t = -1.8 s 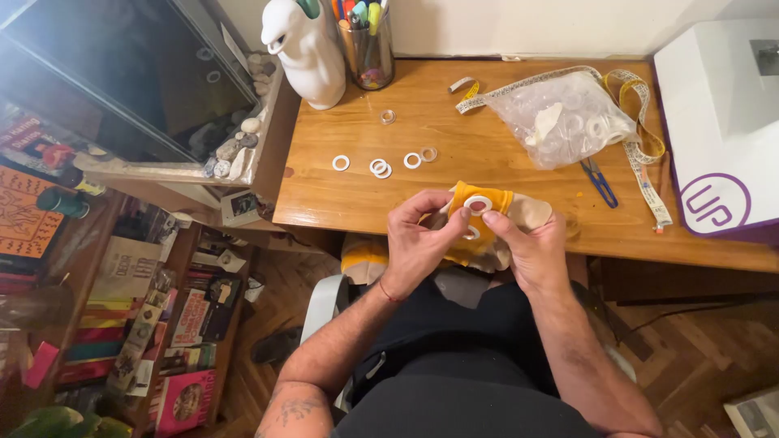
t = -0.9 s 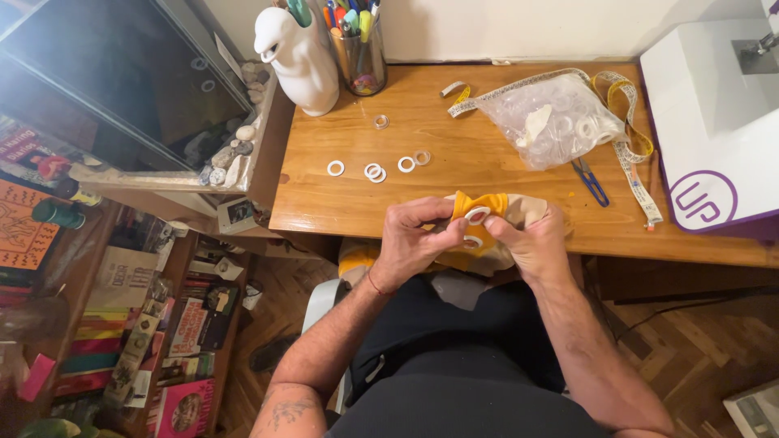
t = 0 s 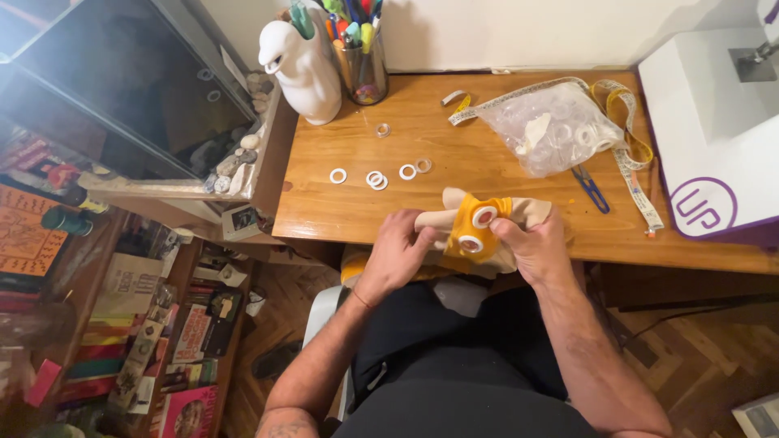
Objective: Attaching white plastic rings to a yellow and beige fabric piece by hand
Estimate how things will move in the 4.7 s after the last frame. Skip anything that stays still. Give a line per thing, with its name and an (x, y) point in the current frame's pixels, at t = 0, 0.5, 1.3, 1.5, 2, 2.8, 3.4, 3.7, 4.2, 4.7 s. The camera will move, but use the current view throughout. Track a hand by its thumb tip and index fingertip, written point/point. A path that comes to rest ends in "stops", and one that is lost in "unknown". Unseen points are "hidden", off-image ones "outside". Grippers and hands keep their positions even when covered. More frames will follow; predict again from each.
left hand: (437, 225)/(433, 222) (486, 230)/(473, 231) (465, 237)/(439, 251) (462, 234)/(442, 248) (470, 228)/(456, 244) (464, 230)/(452, 241) (462, 211)/(468, 233) (467, 215)/(476, 225) (475, 216)/(477, 228) (472, 229)/(457, 244)
right hand: (484, 219)/(487, 211) (477, 224)/(484, 217) (474, 229)/(482, 225) (473, 229)/(482, 230) (473, 223)/(486, 228) (495, 216)/(500, 221) (479, 211)/(479, 224) stops

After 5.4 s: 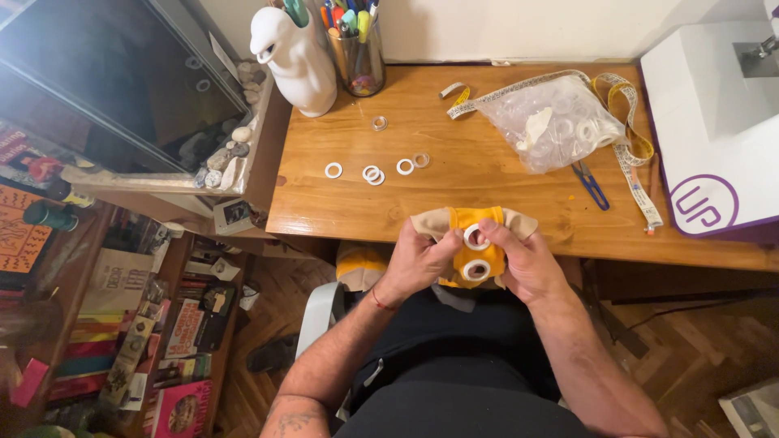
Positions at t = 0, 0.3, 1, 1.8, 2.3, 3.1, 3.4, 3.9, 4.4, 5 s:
yellow and beige fabric with white rings: (475, 252) (473, 254) (478, 257) (475, 255) (476, 258) (473, 262) (469, 262) (465, 259) (472, 263) (471, 268)
left hand: (471, 224)/(466, 243) (472, 232)/(464, 249) (473, 235)/(458, 255) (472, 242)/(463, 248) (479, 237)/(466, 248) (457, 248)/(454, 258) (460, 238)/(455, 258) (466, 245)/(463, 240) (480, 250)/(455, 261) (466, 251)/(455, 268)
right hand: (475, 213)/(475, 233) (477, 216)/(476, 234) (473, 222)/(480, 235) (472, 218)/(479, 238) (477, 226)/(478, 242) (473, 231)/(473, 253) (472, 224)/(471, 246) (470, 228)/(469, 234) (477, 257)/(470, 237) (482, 252)/(481, 249)

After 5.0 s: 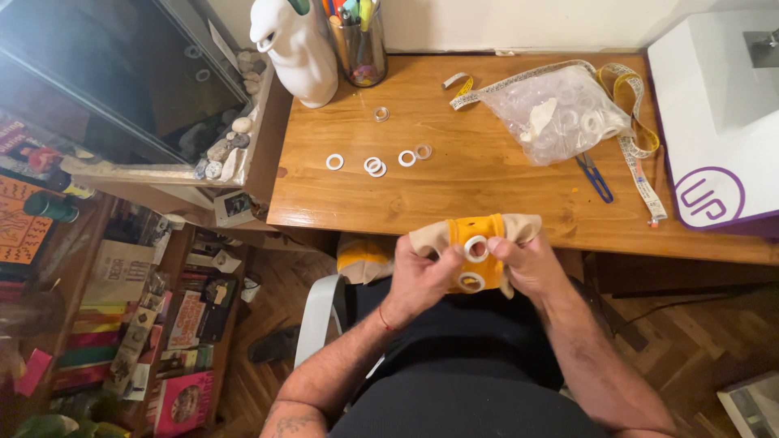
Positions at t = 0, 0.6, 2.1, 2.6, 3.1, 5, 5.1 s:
yellow and beige fabric with white rings: (473, 259) (468, 252) (476, 247) (479, 252) (459, 231) (451, 221) (450, 213)
left hand: (468, 241)/(458, 258) (474, 228)/(470, 238) (474, 235)/(461, 255) (471, 246)/(469, 254) (466, 203)/(469, 220) (454, 182)/(463, 197) (452, 182)/(461, 189)
right hand: (484, 244)/(483, 241) (482, 225)/(485, 237) (478, 212)/(477, 230) (474, 217)/(479, 242) (537, 186)/(555, 184) (725, 258)/(648, 254) (633, 230)/(579, 236)

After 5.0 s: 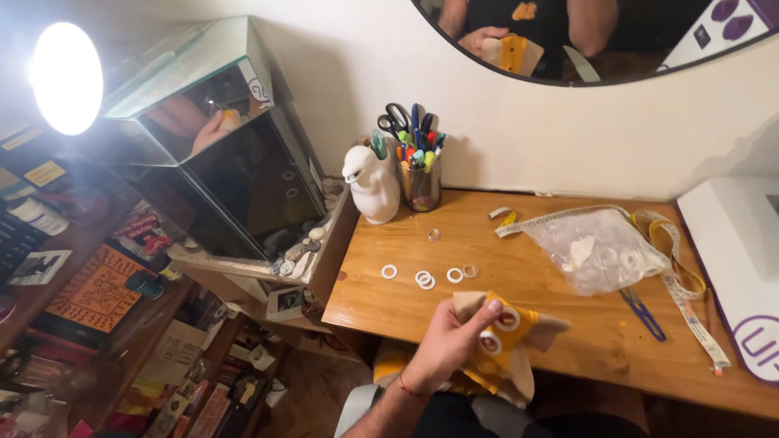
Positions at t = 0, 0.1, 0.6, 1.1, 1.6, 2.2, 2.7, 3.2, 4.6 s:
yellow and beige fabric with white rings: (497, 338) (495, 331) (494, 327) (496, 329) (494, 330) (501, 328) (504, 331) (508, 338) (512, 327)
left hand: (500, 302)/(508, 317) (498, 302)/(506, 310) (504, 296)/(508, 299) (498, 291)/(503, 302) (494, 295)/(501, 312) (507, 309)/(498, 314) (506, 315)/(501, 316) (497, 326)/(495, 335) (505, 293)/(505, 300)
right hand: (763, 402)/(691, 392) (670, 364)/(621, 366) (527, 302)/(492, 293) (496, 296)/(495, 297) (500, 298)/(498, 309) (506, 292)/(503, 312) (503, 296)/(503, 318) (502, 302)/(506, 324) (517, 298)/(510, 304)

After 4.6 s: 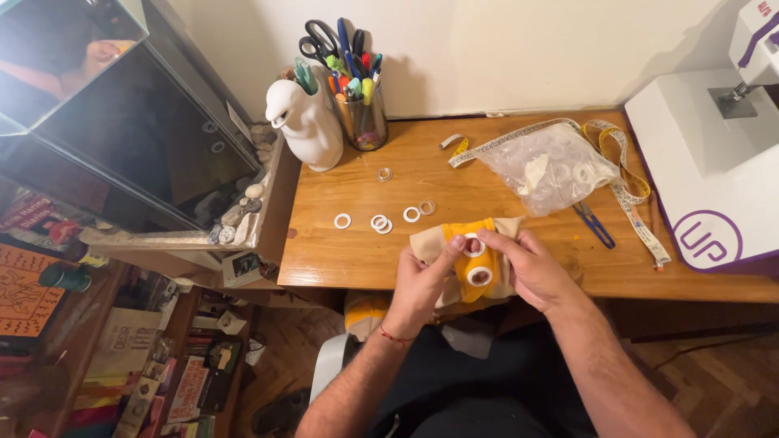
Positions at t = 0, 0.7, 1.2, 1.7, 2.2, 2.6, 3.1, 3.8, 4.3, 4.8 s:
yellow and beige fabric with white rings: (475, 262) (473, 265) (476, 272) (483, 275) (478, 284) (487, 290) (471, 278) (467, 266) (462, 271) (460, 290)
left hand: (465, 229)/(466, 235) (452, 230)/(461, 262) (473, 247)/(475, 254) (490, 256)/(494, 263) (479, 260)/(479, 280) (494, 260)/(494, 283) (478, 241)/(479, 268) (492, 232)/(474, 240) (481, 234)/(463, 243) (466, 242)/(451, 272)
right hand: (477, 231)/(471, 238) (479, 230)/(475, 252) (479, 256)/(489, 255) (488, 274)/(493, 265) (470, 288)/(481, 278) (496, 267)/(492, 264) (510, 285)/(512, 274) (482, 254)/(463, 247) (464, 257)/(466, 254) (453, 272)/(456, 271)

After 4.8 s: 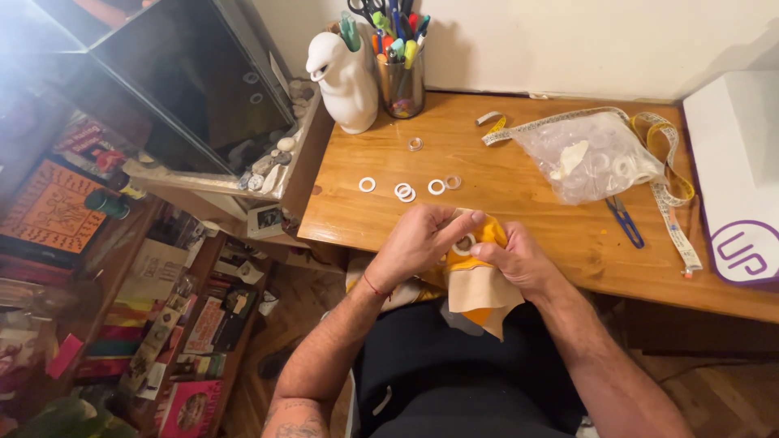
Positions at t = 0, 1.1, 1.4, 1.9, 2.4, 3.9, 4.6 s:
yellow and beige fabric with white rings: (470, 264) (473, 272) (477, 275) (485, 282) (485, 282) (489, 258) (495, 269)
left hand: (483, 215)/(463, 244) (486, 228)/(459, 252) (488, 232)/(467, 259) (482, 257)/(472, 273) (482, 270)/(471, 281) (496, 244)/(490, 236) (506, 256)/(488, 265)
right hand: (466, 247)/(469, 247) (484, 261)/(487, 263) (484, 261)/(489, 269) (478, 267)/(486, 274) (482, 271)/(488, 273) (513, 252)/(510, 247) (512, 255)/(512, 257)

